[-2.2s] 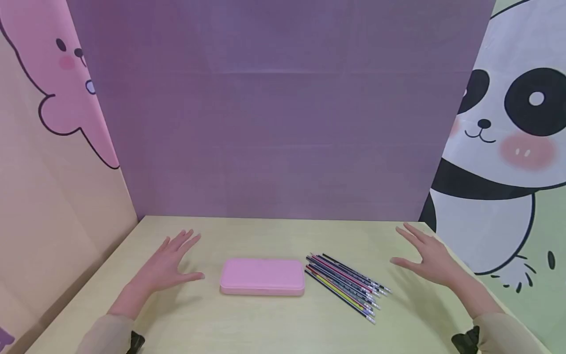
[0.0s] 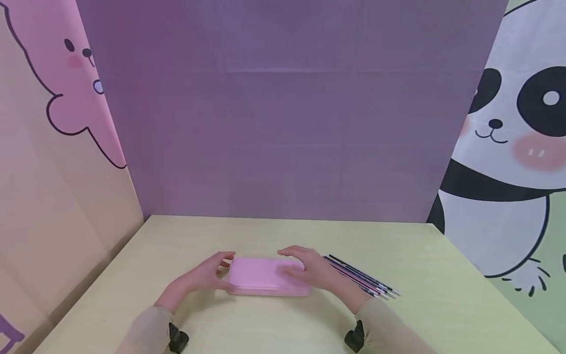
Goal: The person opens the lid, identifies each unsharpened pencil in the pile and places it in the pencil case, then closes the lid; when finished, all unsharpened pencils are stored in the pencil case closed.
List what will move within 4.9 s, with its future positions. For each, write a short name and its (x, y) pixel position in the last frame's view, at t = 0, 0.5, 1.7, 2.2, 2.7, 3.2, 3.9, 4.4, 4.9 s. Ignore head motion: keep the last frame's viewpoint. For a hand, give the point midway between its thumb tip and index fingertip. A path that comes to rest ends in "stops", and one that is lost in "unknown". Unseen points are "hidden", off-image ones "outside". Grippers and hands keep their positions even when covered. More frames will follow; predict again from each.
pink plastic pencil case: (270, 276) (269, 277) (268, 269) (268, 268) (267, 268) (268, 268) (267, 265) (268, 269) (269, 271)
right hand: (292, 258) (285, 269) (285, 267) (287, 265) (288, 263) (288, 262) (286, 260) (287, 261) (297, 261)

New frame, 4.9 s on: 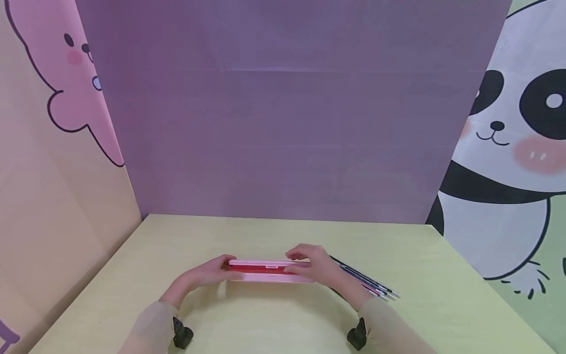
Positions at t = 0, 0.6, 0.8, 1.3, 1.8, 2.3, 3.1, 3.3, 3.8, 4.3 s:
right hand: (296, 261) (311, 261) (313, 256) (313, 242) (314, 235) (316, 238) (315, 260) (315, 264) stops

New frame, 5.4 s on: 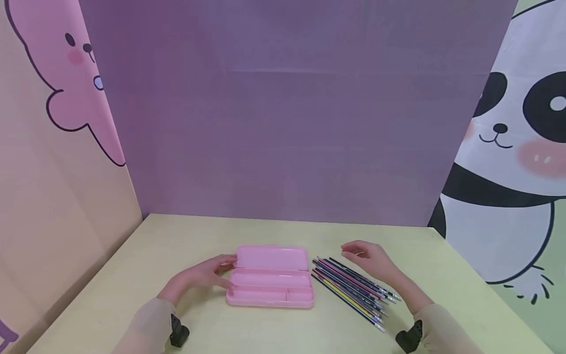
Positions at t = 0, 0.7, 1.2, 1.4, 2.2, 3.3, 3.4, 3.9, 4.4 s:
dark unsharpened pencil with eraser: (364, 278) (364, 278) (364, 278) (364, 278) (363, 277) (355, 261) (353, 260) (343, 254) (329, 259)
right hand: (351, 250) (373, 261) (374, 271) (375, 274) (379, 277) (378, 266) (376, 264) (366, 258) (353, 260)

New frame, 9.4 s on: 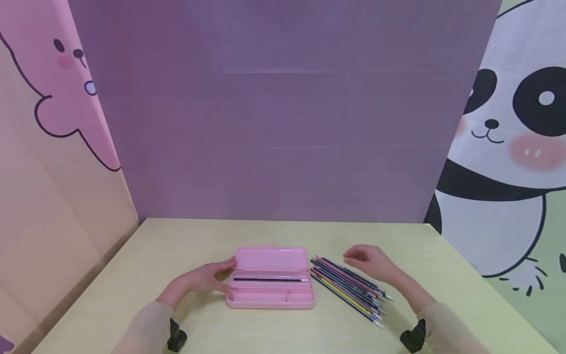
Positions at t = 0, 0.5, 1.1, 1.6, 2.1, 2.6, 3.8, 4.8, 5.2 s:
dark blue unsharpened pencil with eraser: (356, 277) (356, 277) (356, 277) (356, 277) (356, 278) (357, 275) (340, 257) (305, 260) (293, 265)
right hand: (353, 256) (363, 265) (371, 273) (369, 274) (373, 277) (374, 279) (363, 258) (331, 259) (318, 263)

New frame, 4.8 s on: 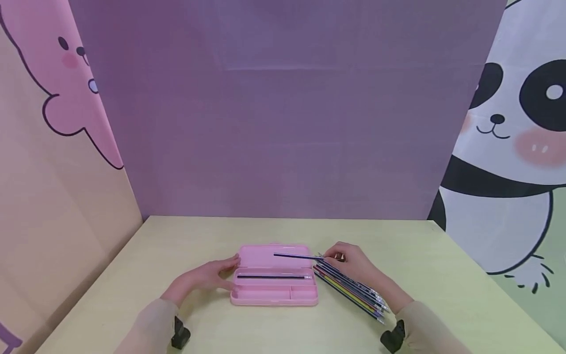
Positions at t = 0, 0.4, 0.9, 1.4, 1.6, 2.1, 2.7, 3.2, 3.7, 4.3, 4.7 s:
dark blue unsharpened pencil with eraser: (309, 258) (296, 262) (278, 272) (274, 276) stops
right hand: (334, 256) (321, 261) (306, 268) (299, 273) (298, 276) (301, 277) (304, 275) (305, 273) (319, 261) (340, 259) (349, 261)

